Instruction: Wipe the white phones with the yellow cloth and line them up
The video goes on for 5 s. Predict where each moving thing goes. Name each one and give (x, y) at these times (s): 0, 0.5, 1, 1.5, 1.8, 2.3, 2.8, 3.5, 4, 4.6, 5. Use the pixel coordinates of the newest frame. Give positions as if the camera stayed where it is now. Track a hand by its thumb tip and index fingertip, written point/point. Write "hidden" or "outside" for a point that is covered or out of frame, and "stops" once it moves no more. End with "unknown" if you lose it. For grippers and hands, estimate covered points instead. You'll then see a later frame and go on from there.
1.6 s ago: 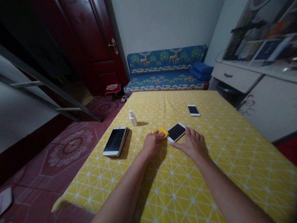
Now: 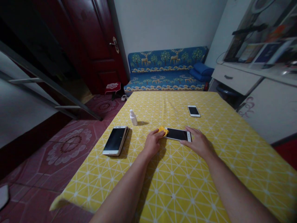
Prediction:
yellow cloth: (163, 131) (163, 131) (163, 131) (163, 131) (162, 130) (163, 130) (164, 134) (166, 143) (165, 140) (164, 126) (166, 123)
white phone: (178, 134) (178, 134) (177, 136) (179, 133) (177, 134) (170, 136) stops
left hand: (157, 143)/(167, 133) (157, 143)/(167, 133) (158, 143)/(167, 132) (158, 144)/(167, 133) (158, 144)/(167, 132) (157, 143)/(166, 131) (157, 142)/(166, 135) (159, 147)/(167, 145) (168, 150)/(168, 142) (167, 135)/(168, 128) (169, 129)/(170, 127)
right hand: (182, 139)/(184, 127) (182, 140)/(184, 127) (181, 141)/(183, 127) (179, 139)/(184, 128) (178, 140)/(182, 131) (173, 145)/(172, 134) stops

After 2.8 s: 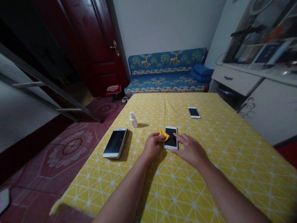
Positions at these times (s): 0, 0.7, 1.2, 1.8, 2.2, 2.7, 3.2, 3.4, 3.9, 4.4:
yellow cloth: (164, 136) (166, 145) (165, 142) (164, 128) (166, 124) (167, 136) (168, 135) (168, 129) (170, 125) (168, 135)
left hand: (157, 144)/(167, 137) (160, 149)/(167, 147) (168, 153)/(168, 144) (167, 137)/(168, 130) (169, 131)/(170, 129) (169, 148)/(175, 143) (170, 145)/(174, 141) (170, 138)/(174, 134) (172, 133)/(177, 130) (167, 147)/(177, 140)
right hand: (173, 148)/(172, 134) (175, 147)/(174, 136) (174, 146)/(174, 135) (175, 146)/(174, 135) (174, 146)/(174, 136) (174, 146)/(174, 135) (174, 146)/(173, 135) (174, 146)/(173, 137) stops

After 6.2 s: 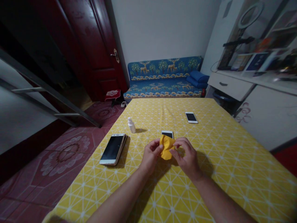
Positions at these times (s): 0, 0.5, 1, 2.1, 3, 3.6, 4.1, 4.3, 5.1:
yellow cloth: (167, 147) (167, 146) (170, 150) (189, 142) (175, 151) (172, 140) (167, 133) (166, 134) (169, 147)
white phone: (168, 135) (168, 135) (168, 135) (167, 142) (167, 141) (167, 142) (167, 143) (167, 143) (167, 139)
left hand: (164, 145)/(164, 140) (165, 147)/(165, 141) (164, 145)/(163, 146) (165, 151)/(163, 140) (166, 153)/(162, 135) (166, 153)/(161, 135) (167, 152)/(159, 135) (167, 153)/(159, 135) (168, 155)/(160, 134)
right hand: (171, 148)/(174, 146) (168, 146)/(169, 144) (171, 144)/(170, 144) (189, 139)/(184, 136) (178, 153)/(171, 152) (175, 141)/(169, 141) (171, 134)/(165, 133) (170, 137)/(162, 136) (174, 153)/(163, 151)

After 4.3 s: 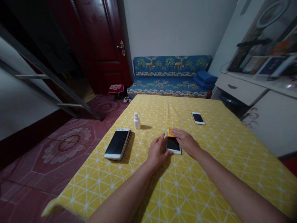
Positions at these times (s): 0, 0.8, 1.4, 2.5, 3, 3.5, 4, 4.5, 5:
yellow cloth: (172, 133) (175, 147) (171, 131) (178, 150) (179, 138) (167, 132) (176, 132) (183, 144) (183, 157)
right hand: (177, 136)/(168, 134) (180, 153)/(170, 150) (176, 137)/(166, 133) (187, 159)/(172, 151) (187, 143)/(174, 137) (170, 136)/(162, 134) (183, 138)/(172, 132) (189, 150)/(176, 144) (189, 164)/(176, 157)

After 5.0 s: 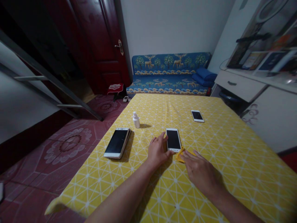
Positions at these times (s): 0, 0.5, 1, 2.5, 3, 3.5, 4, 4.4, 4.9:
yellow cloth: (182, 155) (184, 146) (182, 137) (172, 135) (176, 145) (174, 136) (176, 141) (177, 139) (180, 137)
white phone: (173, 140) (169, 138) (170, 140) (168, 140) (168, 140) (168, 140) (167, 141) (168, 144) (174, 148)
left hand: (175, 152)/(167, 132) (171, 152)/(170, 136) (167, 147)/(169, 134) (164, 147)/(164, 132) (164, 147)/(164, 131) (164, 147)/(164, 131) (167, 148)/(164, 131) (172, 147)/(165, 137) (171, 166)/(171, 143)
right hand: (188, 161)/(175, 155) (188, 151)/(178, 146) (186, 142)/(177, 137) (178, 140)/(169, 135) (184, 152)/(173, 144) (179, 140)/(170, 135) (183, 147)/(173, 140) (183, 146)/(174, 137) (184, 143)/(178, 135)

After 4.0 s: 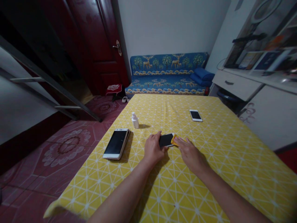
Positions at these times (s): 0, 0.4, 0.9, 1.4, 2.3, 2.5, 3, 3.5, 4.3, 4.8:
yellow cloth: (175, 141) (176, 139) (179, 137) (178, 144) (178, 146) (177, 147) (177, 159) (176, 162) (171, 159) (171, 159)
white phone: (166, 141) (167, 144) (173, 147) (170, 143) (163, 138) (163, 138) (165, 138) (169, 135) (206, 135) (208, 118)
left hand: (166, 147)/(163, 131) (171, 147)/(164, 136) (170, 166)/(170, 142) (173, 159)/(167, 135) (173, 150)/(159, 135) (173, 149)/(160, 137) (166, 150)/(162, 136) (165, 151)/(173, 153) (158, 149)/(164, 151) (158, 148)/(164, 150)
right hand: (182, 147)/(172, 140) (182, 145)/(173, 136) (183, 143)/(177, 134) (182, 145)/(176, 138) (182, 148)/(174, 142) (182, 149)/(173, 143) (178, 150)/(173, 153) (174, 140)/(174, 131) (204, 140)/(208, 136) (203, 121)/(210, 121)

